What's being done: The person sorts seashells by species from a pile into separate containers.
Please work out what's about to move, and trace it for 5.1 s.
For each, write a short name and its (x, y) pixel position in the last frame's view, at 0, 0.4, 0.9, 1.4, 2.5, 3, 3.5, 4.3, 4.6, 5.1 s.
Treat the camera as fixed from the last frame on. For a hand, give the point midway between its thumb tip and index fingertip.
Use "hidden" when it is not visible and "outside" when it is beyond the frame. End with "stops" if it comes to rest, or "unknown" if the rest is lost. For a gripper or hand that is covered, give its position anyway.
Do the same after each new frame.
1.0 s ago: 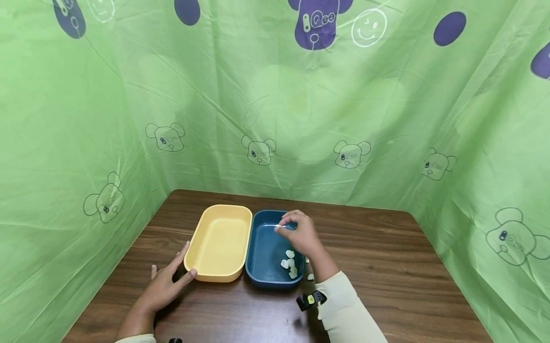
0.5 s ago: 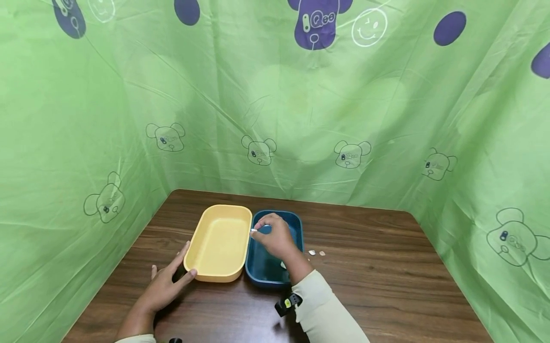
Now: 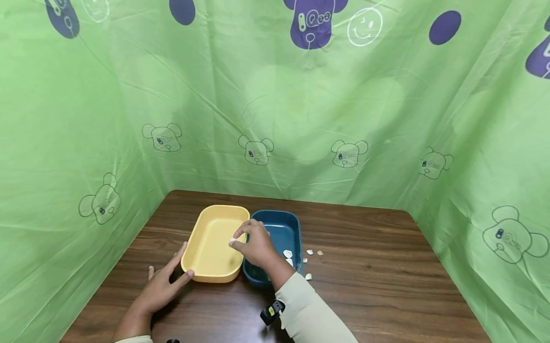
small white seashell: (232, 241) (233, 267) stops
white ridged seashell: (309, 252) (309, 252) (309, 252) (309, 252) (309, 252) (309, 252) (310, 252) (311, 247) (311, 244) (309, 233)
right hand: (229, 244) (236, 240) (261, 235) (289, 234) (310, 247) (309, 254) (309, 256) (311, 252) (311, 248) (309, 236)

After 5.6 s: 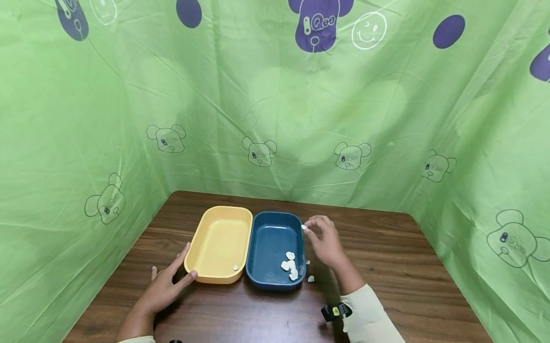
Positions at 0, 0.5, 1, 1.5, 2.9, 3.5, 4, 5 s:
white ridged seashell: (304, 227) (287, 224) (269, 225) (252, 231) (233, 267) stops
right hand: (303, 230) (286, 227) (267, 229) (248, 234) (252, 237) (279, 235) (296, 237) (310, 263)

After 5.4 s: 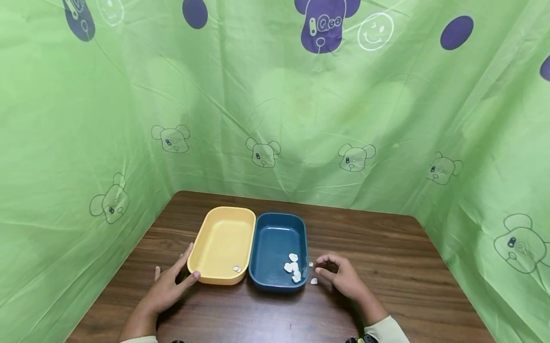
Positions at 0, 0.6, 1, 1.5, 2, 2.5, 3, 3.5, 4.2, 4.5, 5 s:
white oval seashell: (314, 281) (314, 281) (314, 281) (314, 281) (315, 278) (316, 268) (318, 258) (315, 247) (295, 237) (279, 236) (253, 239)
right hand: (315, 270) (313, 280) (313, 283) (313, 287) (314, 282) (315, 273) (317, 262) (314, 249) (293, 241) (277, 239) (250, 243)

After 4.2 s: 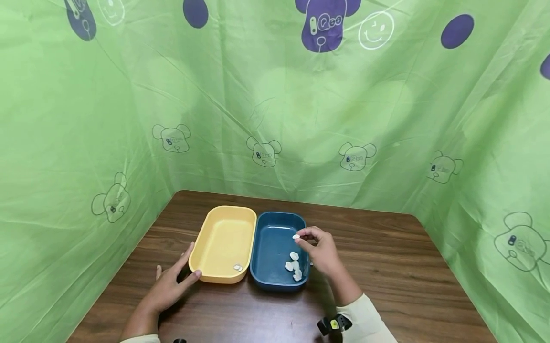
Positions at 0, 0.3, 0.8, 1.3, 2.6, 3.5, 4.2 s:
white oval seashell: (296, 236) (280, 235) (254, 238) (243, 241) (231, 256) stops
right hand: (294, 239) (278, 238) (251, 242) (239, 244) (269, 239) (301, 243) (316, 254)

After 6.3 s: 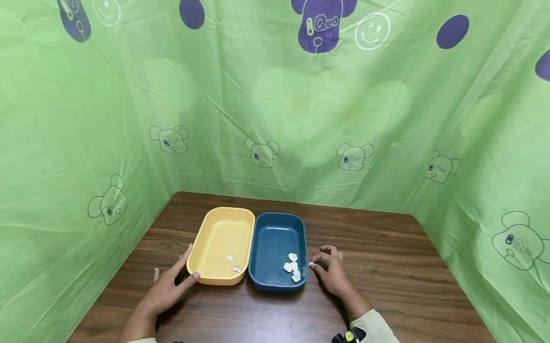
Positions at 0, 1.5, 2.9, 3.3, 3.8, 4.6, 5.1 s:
small pale seashell: (311, 264) (313, 257) (303, 238) (288, 236) (272, 236) (248, 238) (237, 231)
right hand: (311, 267) (316, 260) (305, 241) (288, 239) (272, 238) (248, 238) (242, 237)

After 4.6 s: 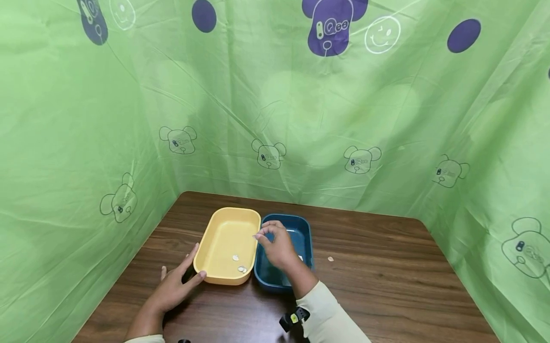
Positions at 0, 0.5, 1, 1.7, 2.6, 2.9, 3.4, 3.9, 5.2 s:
small pale seashell: (254, 238) (244, 231) (234, 224) stops
right hand: (254, 239) (249, 238) (256, 239) (288, 235) (324, 244) (329, 247) (333, 254) (332, 259) (331, 264)

